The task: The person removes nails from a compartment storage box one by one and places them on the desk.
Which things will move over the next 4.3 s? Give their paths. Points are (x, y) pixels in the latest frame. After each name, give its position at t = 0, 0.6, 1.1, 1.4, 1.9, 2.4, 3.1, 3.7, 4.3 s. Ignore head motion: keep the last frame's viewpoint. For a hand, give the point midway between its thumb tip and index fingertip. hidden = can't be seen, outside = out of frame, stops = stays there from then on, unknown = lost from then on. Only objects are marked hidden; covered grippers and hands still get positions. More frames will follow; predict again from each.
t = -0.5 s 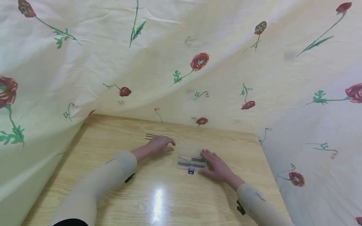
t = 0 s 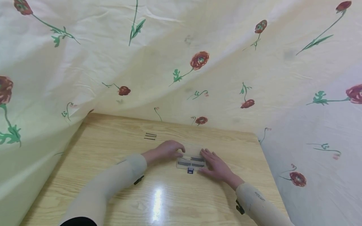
thin dark nail: (184, 159) hidden hidden hidden hidden hidden (187, 152) (157, 143) (150, 146)
left hand: (189, 155) (190, 157) (191, 157) (191, 158) (189, 159) (191, 158) (190, 152) (161, 143) (154, 146)

